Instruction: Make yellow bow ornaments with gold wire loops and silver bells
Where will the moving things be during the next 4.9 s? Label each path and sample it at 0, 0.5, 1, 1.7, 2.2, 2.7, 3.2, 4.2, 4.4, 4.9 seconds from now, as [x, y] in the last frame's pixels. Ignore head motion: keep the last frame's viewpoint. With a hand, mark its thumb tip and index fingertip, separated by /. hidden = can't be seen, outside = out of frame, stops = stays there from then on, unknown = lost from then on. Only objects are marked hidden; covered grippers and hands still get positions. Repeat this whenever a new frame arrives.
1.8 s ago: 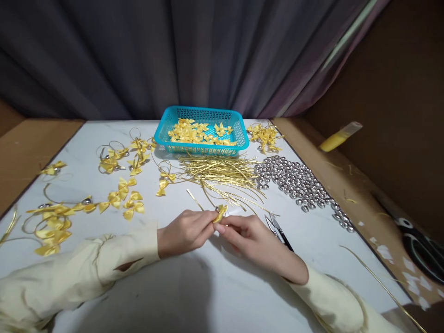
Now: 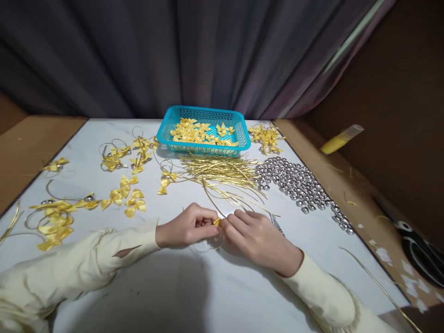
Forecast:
yellow ribbon bow: [217, 222] [222, 228] [220, 227] [219, 228] [219, 228] [219, 232] [223, 231] [232, 242] [232, 228] [230, 223]
gold wire loop with silver bell: [210, 240] [202, 234] [203, 228] [202, 226] [206, 223] [205, 227] [206, 236] [219, 251] [223, 240] [226, 238]
left hand: [222, 230]/[208, 236] [222, 223]/[212, 233] [214, 219]/[203, 225] [214, 220]/[203, 226] [215, 222]/[201, 225] [216, 227]/[201, 230] [225, 229]/[214, 239] [229, 241]/[216, 252] [229, 227]/[212, 240] [229, 223]/[216, 239]
right hand: [224, 231]/[228, 234] [232, 219]/[230, 233] [228, 211]/[229, 220] [225, 211]/[227, 221] [228, 236]/[229, 224] [223, 226]/[229, 232] [224, 218]/[231, 215] [230, 232]/[245, 236] [237, 210]/[241, 218] [231, 224]/[232, 225]

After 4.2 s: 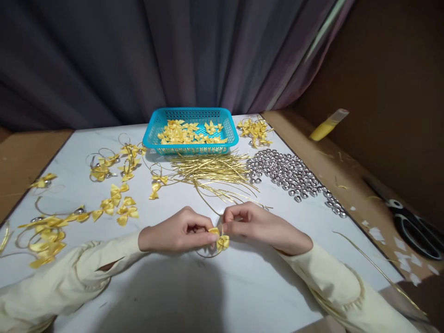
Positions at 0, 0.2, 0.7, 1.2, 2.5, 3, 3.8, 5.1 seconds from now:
yellow ribbon bow: [220, 239] [220, 225] [217, 220] [212, 227] [221, 223] [219, 216] [218, 213] [217, 210]
gold wire loop with silver bell: [209, 249] [211, 237] [213, 236] [215, 237] [223, 238] [221, 230] stops
left hand: [217, 238]/[207, 250] [216, 224]/[201, 239] [216, 220]/[204, 238] [216, 215]/[206, 239] [219, 226]/[212, 236] [213, 219]/[209, 229] [210, 216]/[209, 226] [212, 214]/[210, 225]
right hand: [217, 229]/[232, 231] [222, 207]/[229, 214] [217, 221]/[219, 222] [220, 221]/[221, 226] [224, 229]/[228, 221] [230, 219]/[234, 210] [227, 223]/[227, 219] [223, 221]/[234, 214]

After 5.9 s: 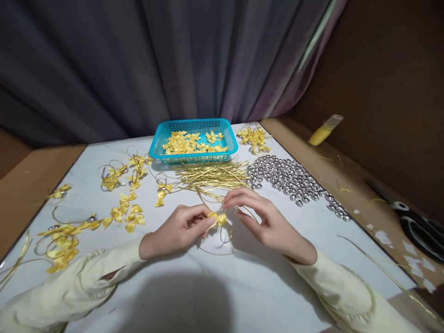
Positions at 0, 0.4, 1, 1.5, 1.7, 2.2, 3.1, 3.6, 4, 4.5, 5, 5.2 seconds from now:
yellow ribbon bow: [219, 219] [213, 226] [208, 213] [209, 213] [208, 213] [208, 214] [202, 205] [207, 211] [208, 212] [208, 211] [207, 209] [213, 208]
gold wire loop with silver bell: [225, 234] [206, 244] [213, 229] [213, 230] [211, 230] [213, 232] [226, 217] [220, 221] [228, 220] [238, 212] [231, 220] [220, 228]
left hand: [215, 219]/[209, 233] [212, 217]/[204, 227] [206, 205]/[199, 218] [207, 207]/[201, 221] [207, 207]/[202, 220] [210, 208]/[203, 221] [198, 200]/[194, 212] [203, 206]/[198, 219] [204, 209]/[198, 222] [204, 208]/[198, 221] [202, 205]/[202, 209] [205, 207]/[207, 210]
right hand: [237, 212]/[225, 212] [221, 235]/[220, 228] [219, 225]/[217, 209] [219, 214]/[216, 215] [216, 217]/[215, 216] [214, 220]/[214, 226] [230, 206]/[235, 207] [226, 205]/[233, 209] [229, 202]/[233, 205] [232, 198]/[234, 200] [232, 200]/[236, 203] [222, 207]/[226, 211]

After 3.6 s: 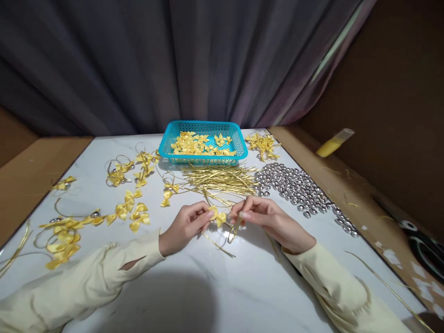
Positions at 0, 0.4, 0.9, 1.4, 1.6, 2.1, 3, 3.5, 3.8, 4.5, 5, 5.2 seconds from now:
gold wire loop with silver bell: [234, 229] [242, 228] [252, 221] [245, 229] [233, 237] [229, 233] [221, 236] [220, 239] [222, 239] stops
left hand: [214, 211]/[209, 225] [215, 214]/[208, 227] [215, 213]/[208, 226] [213, 210]/[212, 214] [217, 213]/[219, 215] [227, 224]/[224, 236] [221, 219]/[213, 234] stops
right hand: [241, 213]/[248, 218] [244, 210]/[247, 213] [247, 206]/[248, 208] [247, 208]/[250, 211] [237, 215]/[239, 218] [231, 222]/[229, 218] [223, 237]/[228, 220] [226, 230]/[223, 237] [228, 227]/[224, 232] [230, 228]/[227, 226] [227, 225]/[219, 220] [224, 232]/[217, 225]

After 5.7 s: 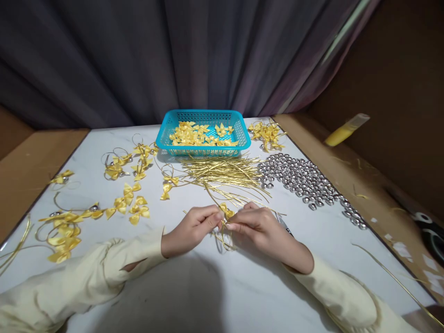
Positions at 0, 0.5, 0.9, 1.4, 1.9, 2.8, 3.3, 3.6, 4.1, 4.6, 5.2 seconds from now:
right hand: [225, 225]/[233, 239] [227, 227]/[243, 246] [238, 224]/[236, 223] [223, 236]/[214, 233] [223, 239]/[218, 240] [233, 220]/[228, 226] [227, 214]/[229, 220] [228, 216]/[226, 223] [230, 214]/[229, 221] [235, 218]/[225, 227] [239, 225]/[226, 234]

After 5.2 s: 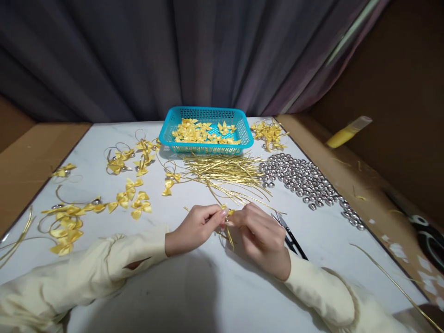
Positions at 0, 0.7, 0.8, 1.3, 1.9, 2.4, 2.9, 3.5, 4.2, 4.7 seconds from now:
yellow ribbon bow: [228, 213] [229, 212] [228, 212] [226, 213] [225, 219] [227, 222] [228, 227] [231, 232] [231, 237] [228, 229]
right hand: [242, 222]/[229, 230] [236, 225]/[233, 238] [234, 224]/[230, 237] [237, 217]/[230, 215] [228, 220]/[224, 224] [229, 222]/[228, 233] [232, 223]/[231, 237] [233, 225]/[232, 238] [232, 225]/[230, 230] [240, 223]/[239, 236]

